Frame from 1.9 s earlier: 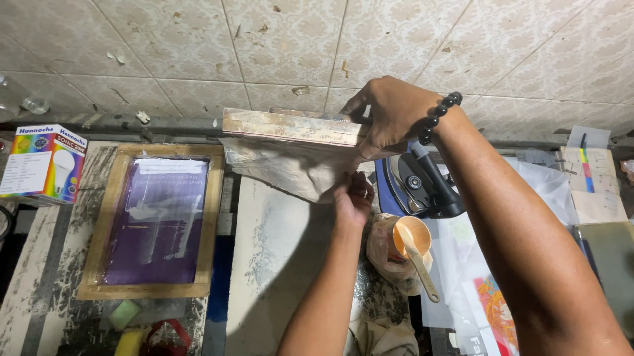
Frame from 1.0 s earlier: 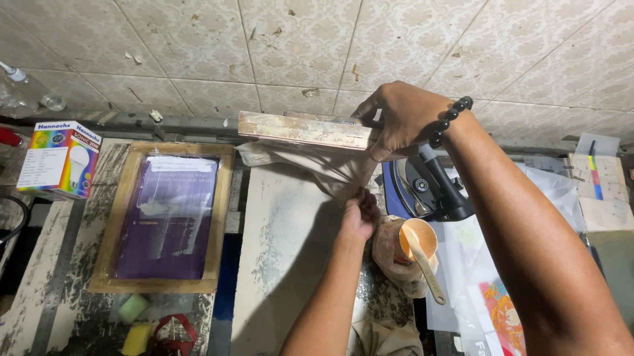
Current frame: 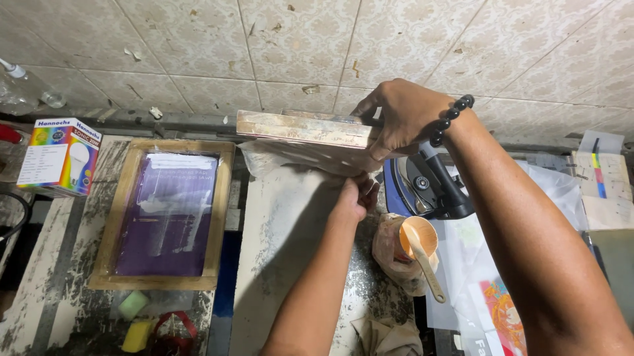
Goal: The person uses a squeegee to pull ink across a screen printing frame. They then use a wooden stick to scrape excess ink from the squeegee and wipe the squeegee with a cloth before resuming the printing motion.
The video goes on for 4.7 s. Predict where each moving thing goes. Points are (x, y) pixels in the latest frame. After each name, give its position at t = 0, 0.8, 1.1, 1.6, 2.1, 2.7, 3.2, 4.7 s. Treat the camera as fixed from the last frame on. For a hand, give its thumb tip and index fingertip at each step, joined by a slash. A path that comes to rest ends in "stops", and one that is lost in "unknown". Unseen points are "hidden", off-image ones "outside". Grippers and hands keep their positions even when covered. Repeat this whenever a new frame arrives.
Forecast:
left hand: (367, 174)/(368, 178) (317, 173)/(317, 176) (341, 172)/(343, 165) (349, 172)/(352, 163) (373, 182)/(357, 181) (359, 173)/(355, 167) (367, 176)/(367, 182) (378, 174)/(373, 169)

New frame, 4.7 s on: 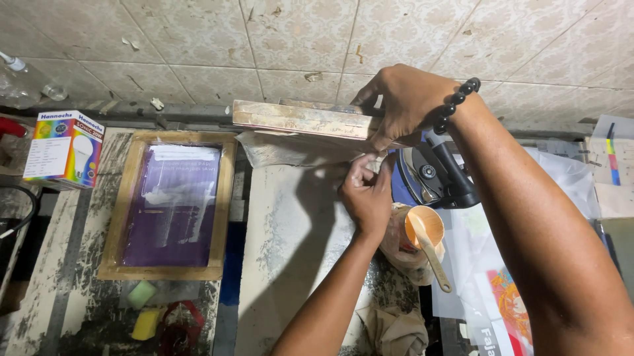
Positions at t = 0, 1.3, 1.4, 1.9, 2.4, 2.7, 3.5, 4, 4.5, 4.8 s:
wooden screen frame with peach ink: (304, 122) (308, 136) (310, 139) (314, 180) (313, 208) stops
squeegee: (321, 105) hidden hidden (313, 193) (317, 234) (316, 240) (318, 241) (318, 243) (321, 218) (325, 212)
stained grey sheet: (305, 150) (291, 167) (291, 167) hidden hidden hidden hidden hidden hidden hidden
left hand: (383, 164)/(377, 159) (320, 173)/(320, 121) (325, 170)/(324, 125) (320, 210)/(294, 172) (280, 253)/(277, 233) (269, 262)/(263, 246) (288, 252)/(287, 236) (285, 244)/(278, 240) (295, 222)/(295, 209) (302, 209)/(308, 200)
right hand: (381, 150)/(360, 112) (366, 160)/(357, 132) (364, 164)/(354, 132) (361, 239)/(350, 222) (345, 278)/(334, 260) (343, 286)/(331, 266) (331, 270)/(340, 250) (329, 280)/(338, 247) (345, 225)/(344, 216) (345, 211)/(344, 204)

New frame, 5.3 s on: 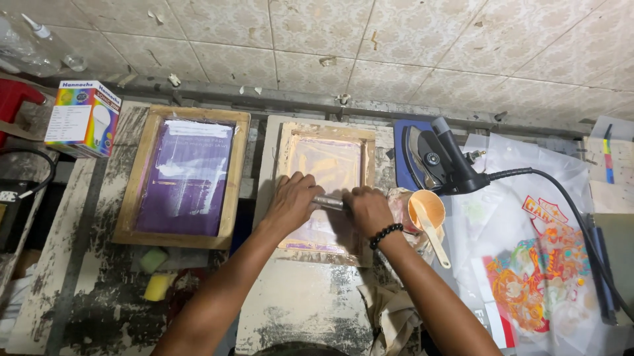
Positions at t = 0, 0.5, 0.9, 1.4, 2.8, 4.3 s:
squeegee: (331, 203) (327, 157) (325, 177) (326, 178) (327, 166) (324, 144)
left hand: (314, 208)/(321, 197) (311, 160)/(314, 157) (309, 182)/(311, 180) (308, 182)/(316, 177) (308, 168)/(315, 161) (280, 200)/(273, 188)
right hand: (350, 215)/(347, 202) (344, 165)/(343, 159) (343, 181)/(341, 186) (346, 188)/(344, 181) (343, 176)/(342, 170) (340, 154)/(338, 146)

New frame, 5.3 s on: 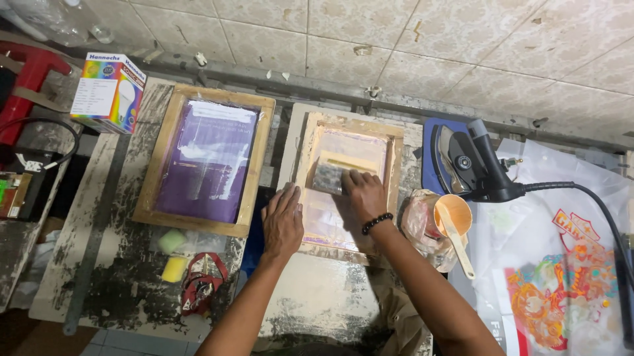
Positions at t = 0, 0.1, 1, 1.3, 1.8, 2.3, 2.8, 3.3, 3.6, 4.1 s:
squeegee: (344, 177) (345, 190) (349, 185) (348, 190) (348, 181) (343, 181) (340, 163) (348, 171) (350, 180) (343, 199)
right hand: (349, 185)/(343, 178) (352, 197)/(346, 193) (360, 187)/(359, 188) (349, 196)/(346, 193) (356, 185)/(355, 186) (340, 195)/(343, 190) (350, 166)/(347, 168) (351, 178)/(350, 175) (359, 190)/(356, 181) (354, 202)/(353, 203)

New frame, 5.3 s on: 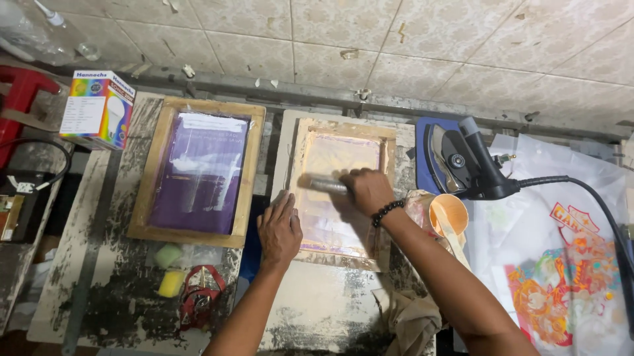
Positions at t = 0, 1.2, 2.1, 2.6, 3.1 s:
squeegee: (339, 187) (339, 169) (332, 167) (341, 182) (346, 170)
right hand: (350, 188)/(348, 189) (344, 180)/(343, 175) (341, 172)/(343, 172) (350, 187)/(351, 184) (353, 170)/(354, 167)

